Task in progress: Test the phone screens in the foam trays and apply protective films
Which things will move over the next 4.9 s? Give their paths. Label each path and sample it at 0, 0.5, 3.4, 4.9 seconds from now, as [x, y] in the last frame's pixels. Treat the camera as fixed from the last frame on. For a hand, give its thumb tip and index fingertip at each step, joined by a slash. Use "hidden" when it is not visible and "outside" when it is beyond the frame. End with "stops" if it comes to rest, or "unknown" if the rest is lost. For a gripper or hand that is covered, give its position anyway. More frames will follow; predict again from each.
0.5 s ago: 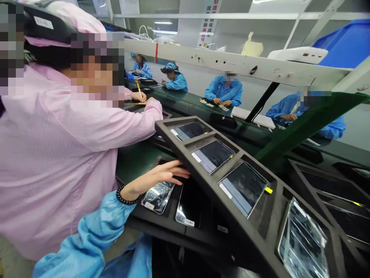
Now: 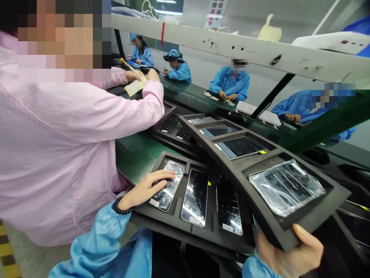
black foam tray of four phones: [208, 207] [208, 207] [206, 206] [217, 209]

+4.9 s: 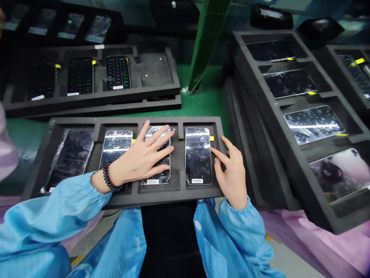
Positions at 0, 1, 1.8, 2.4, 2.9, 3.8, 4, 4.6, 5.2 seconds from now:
left hand: [167, 162]/[171, 149] [149, 173]/[156, 149] [151, 178]/[155, 162] [143, 162]/[146, 142] [154, 159]/[155, 137] [143, 153]/[156, 144] [144, 153]/[156, 144] [149, 155]/[157, 138] [153, 156]/[162, 141]
right hand: [218, 158]/[208, 148] [219, 156]/[213, 145] [207, 167]/[198, 159] [209, 160]/[207, 140] [208, 153]/[203, 138] [211, 148]/[203, 131] [207, 150]/[196, 144] [202, 151]/[197, 135] [214, 147]/[208, 141]

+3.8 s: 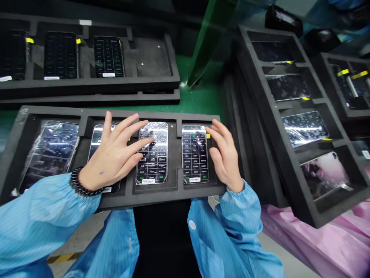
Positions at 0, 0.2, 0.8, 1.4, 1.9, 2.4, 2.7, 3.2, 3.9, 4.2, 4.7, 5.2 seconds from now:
left hand: [140, 151]/[154, 142] [141, 152]/[155, 141] [147, 154]/[155, 135] [150, 155]/[160, 139] [166, 147]/[172, 136] [167, 146]/[170, 139] [169, 141]/[169, 139] [167, 148]/[169, 145] [133, 172]/[155, 137] [149, 173]/[156, 149] [158, 147]/[166, 133] [151, 148]/[159, 123]
right hand: [212, 149]/[205, 130] [207, 149]/[196, 143] [202, 151]/[198, 134] [213, 146]/[208, 140] [214, 146]/[207, 139] [214, 144]/[204, 140] [213, 144]/[204, 140] [214, 148]/[204, 144] [213, 162]/[209, 149] [203, 165]/[198, 152] [209, 145]/[203, 137] [212, 148]/[209, 133]

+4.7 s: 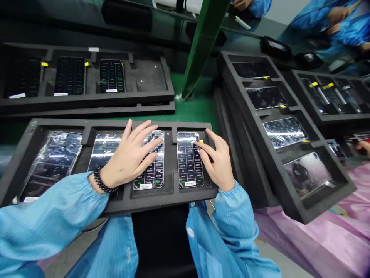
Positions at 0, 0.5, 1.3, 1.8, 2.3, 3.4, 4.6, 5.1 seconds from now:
smartphone with yellow-tabbed screen: [190, 160] [190, 160] [190, 160] [190, 160] [190, 160] [190, 160] [196, 150] [164, 176]
clear protective film with yellow tab: [190, 160] [190, 160] [190, 160] [190, 160] [190, 160] [190, 160] [196, 150] [164, 176]
left hand: [154, 151]/[162, 139] [148, 152]/[155, 130] [134, 216]/[141, 180] [134, 219]/[142, 180] [132, 222]/[136, 178] [126, 205]/[139, 164] [117, 178]/[147, 148] [150, 159]/[183, 169]
right hand: [202, 149]/[196, 142] [205, 151]/[201, 138] [192, 189]/[184, 182] [192, 196]/[181, 180] [191, 195]/[185, 172] [202, 177]/[190, 171] [206, 144]/[201, 152] [221, 179]/[208, 160]

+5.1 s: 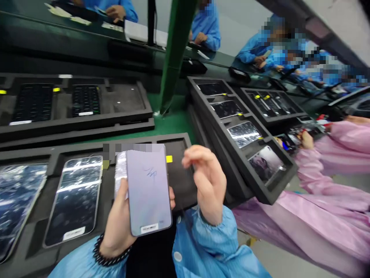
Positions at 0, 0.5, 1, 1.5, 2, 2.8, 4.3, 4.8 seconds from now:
smartphone with yellow-tabbed screen: [149, 190] [157, 190] [160, 189] [162, 190] [160, 186] [157, 179] hidden [158, 177]
clear protective film with yellow tab: [149, 190] [157, 190] [159, 187] [159, 189] [156, 174] [140, 163] [151, 174] [161, 170]
left hand: [132, 174]/[166, 179] [141, 173]/[176, 186] [139, 176]/[171, 186] [136, 177]/[167, 182] unknown
right hand: [195, 177]/[185, 164] [183, 178]/[189, 182] [174, 194]/[173, 199] [175, 195]/[175, 202] [158, 157]/[159, 165] [168, 147]/[160, 150] [131, 189]/[131, 162] [138, 183]/[146, 149]

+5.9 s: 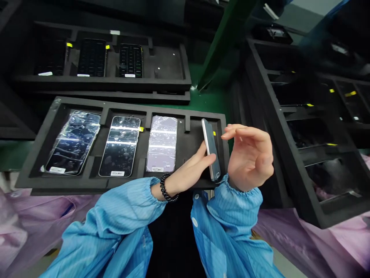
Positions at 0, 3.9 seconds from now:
smartphone in wrinkled plastic wrap: [162, 144] [172, 156]
left hand: [215, 151]/[216, 133] [160, 141]/[182, 149]

